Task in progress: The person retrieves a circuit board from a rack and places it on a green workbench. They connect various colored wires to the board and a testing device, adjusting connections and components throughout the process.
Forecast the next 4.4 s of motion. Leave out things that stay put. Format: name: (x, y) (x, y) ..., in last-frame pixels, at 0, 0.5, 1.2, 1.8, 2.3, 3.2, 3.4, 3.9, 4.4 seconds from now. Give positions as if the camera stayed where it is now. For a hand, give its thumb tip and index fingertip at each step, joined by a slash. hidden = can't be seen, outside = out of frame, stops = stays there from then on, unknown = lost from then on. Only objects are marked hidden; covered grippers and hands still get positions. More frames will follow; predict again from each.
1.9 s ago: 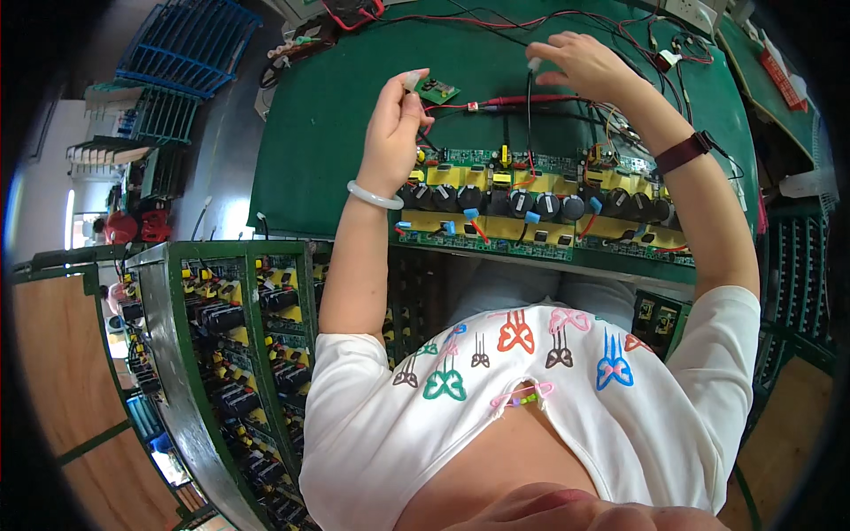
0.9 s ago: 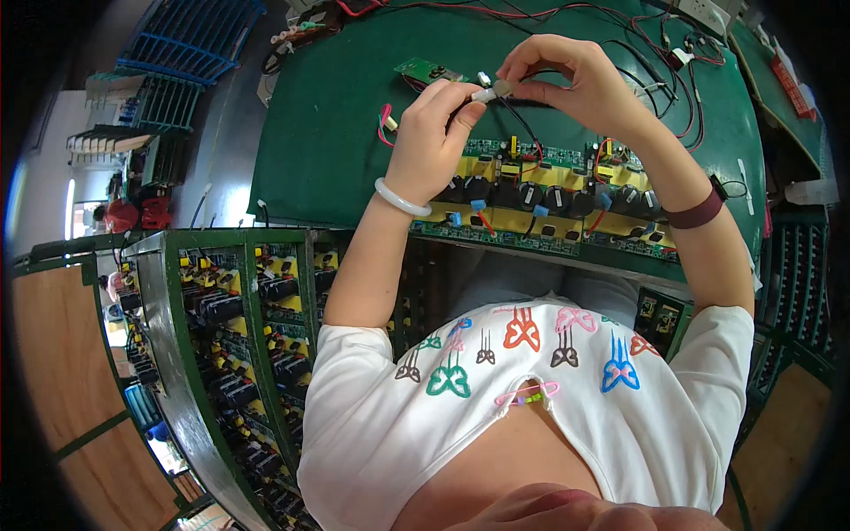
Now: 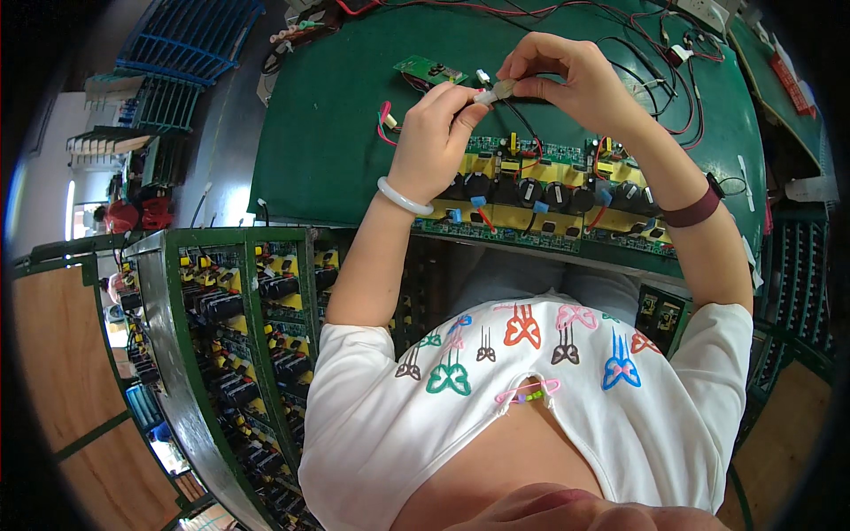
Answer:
black multimeter probe: hidden hidden (652, 72) (652, 72) (660, 60) (664, 104) (607, 214) (513, 264) (499, 262)
yellow and white jumper wire: (637, 82) (637, 82) (637, 82) (637, 82) (637, 82) (549, 128) (484, 184) (445, 202) (438, 193)
power cable with white connector: (505, 89) (499, 99) (551, 116) stops
left hand: (485, 104)/(481, 103) (488, 106)/(485, 109) (469, 91)/(478, 54) (430, 179)/(437, 149) (491, 207)/(509, 187) (472, 282)/(479, 277) (419, 245)/(419, 238) (433, 244)/(425, 246) (430, 241)/(421, 248)
right hand: (522, 85)/(522, 74) (521, 96)/(518, 85) (674, 43)/(674, 35) (663, 40)/(675, 41) (649, 60)/(658, 60) (654, 127)/(634, 106) (563, 237)/(561, 219) (486, 258)/(491, 248) (475, 253)/(479, 245)

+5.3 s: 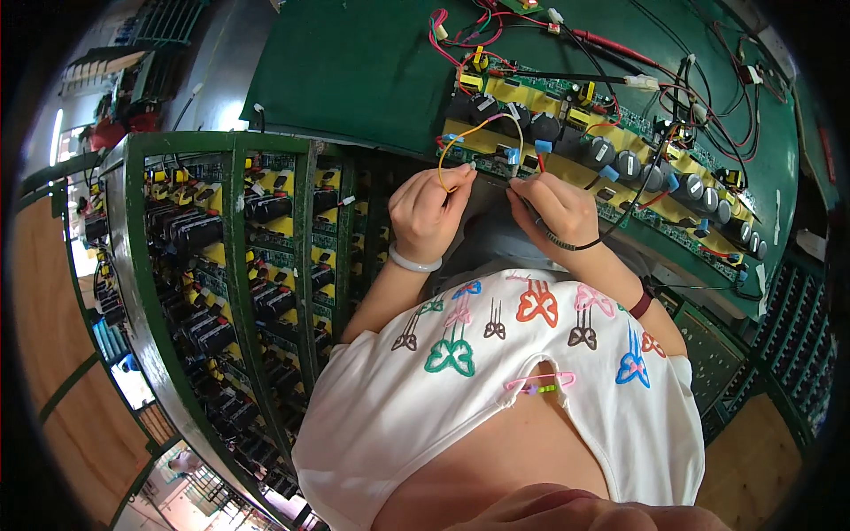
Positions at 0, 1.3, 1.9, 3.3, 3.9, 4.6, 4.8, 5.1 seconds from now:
black multimeter probe: (537, 216) (555, 228) (550, 228) (646, 133) (609, 75) (604, 78) (585, 75) (565, 64)
yellow and white jumper wire: (483, 123) (504, 111) (509, 103) (550, 65) (528, 56) (525, 56) (507, 48) (489, 42)
left hand: (469, 174)/(462, 177) (472, 171)/(464, 168) (473, 163)/(480, 147) (477, 167)/(492, 124) (476, 169)/(495, 120) stops
right hand: (516, 197)/(518, 190) (534, 213)/(541, 208) (533, 211)/(540, 208) (617, 127)/(616, 124) (579, 80)/(588, 81) (578, 79)/(585, 81) (561, 77)/(569, 79) (538, 67)/(546, 68)

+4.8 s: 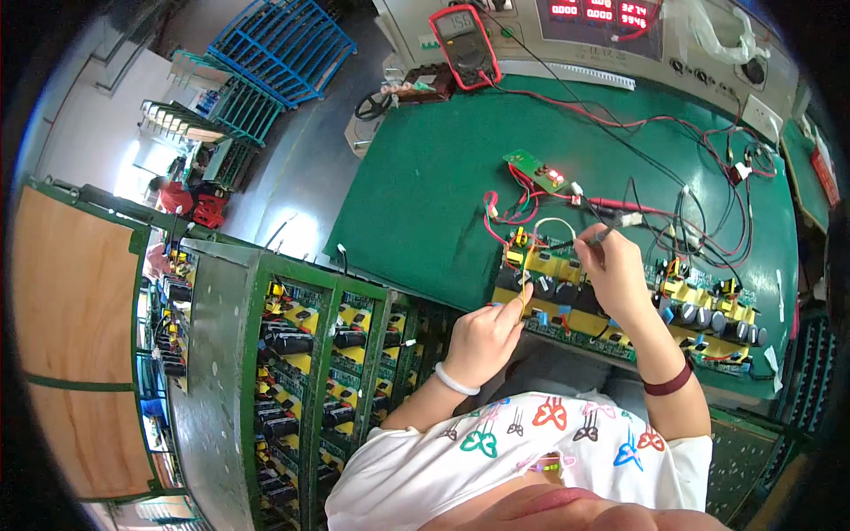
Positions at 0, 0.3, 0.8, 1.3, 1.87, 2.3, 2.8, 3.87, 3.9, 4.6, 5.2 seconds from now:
black multimeter probe: (599, 238) (584, 231) (581, 235) (580, 235) (593, 228) (737, 199) (717, 167) hidden hidden hidden hidden
yellow and white jumper wire: (541, 223) (527, 220) (528, 222) (530, 222) (539, 213) (673, 187) (664, 146) (654, 166) stops
power cable with white connector: (634, 219) (634, 219) (634, 219) (634, 219) (634, 219) (634, 219) (634, 219) (622, 215) (621, 212) (633, 227) (679, 240)
left hand: (517, 325)/(529, 286) (517, 324)/(530, 283) (517, 326)/(529, 286) (516, 324)/(530, 284) (518, 320)/(528, 285) (624, 260)/(622, 257) (625, 149)/(618, 124) (506, 227)/(511, 216) (498, 222)/(503, 210) (509, 222)/(512, 227) (481, 194)/(479, 188)
right hand: (580, 245)/(586, 245) (563, 239)/(569, 238) (565, 243)/(569, 238) (563, 241)/(570, 240) (574, 240)/(582, 238) (732, 193)/(736, 193) (728, 154)/(729, 147) (620, 215)/(617, 200) (619, 216)/(615, 203) (637, 208)/(633, 179) (737, 286)/(739, 266)

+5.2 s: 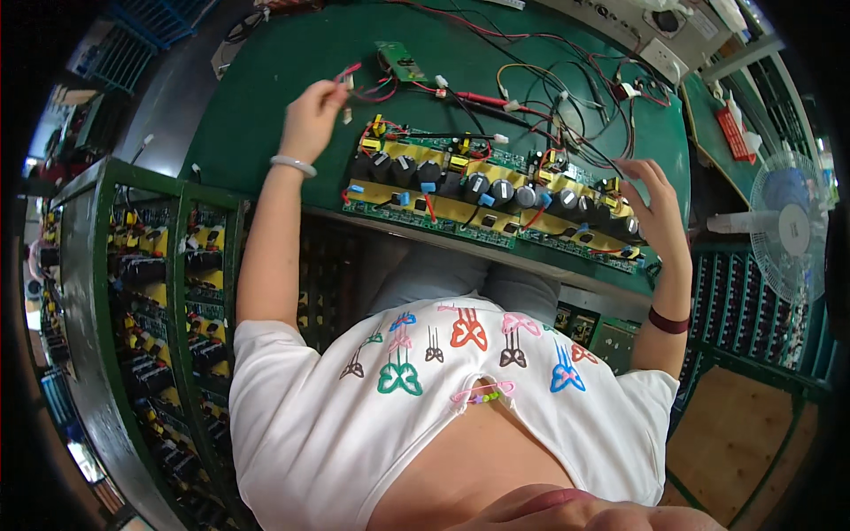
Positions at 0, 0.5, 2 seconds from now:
large circuit board with capacitors: (436, 182) (432, 184) (266, 248)
large circuit board with capacitors: (584, 215) (580, 213) (692, 157)
left hand: (342, 90)/(340, 86) (472, 203)/(475, 177) (136, 362)/(138, 320)
right hand: (624, 185)/(625, 166) (631, 241)/(637, 216) (706, 220)/(694, 196)

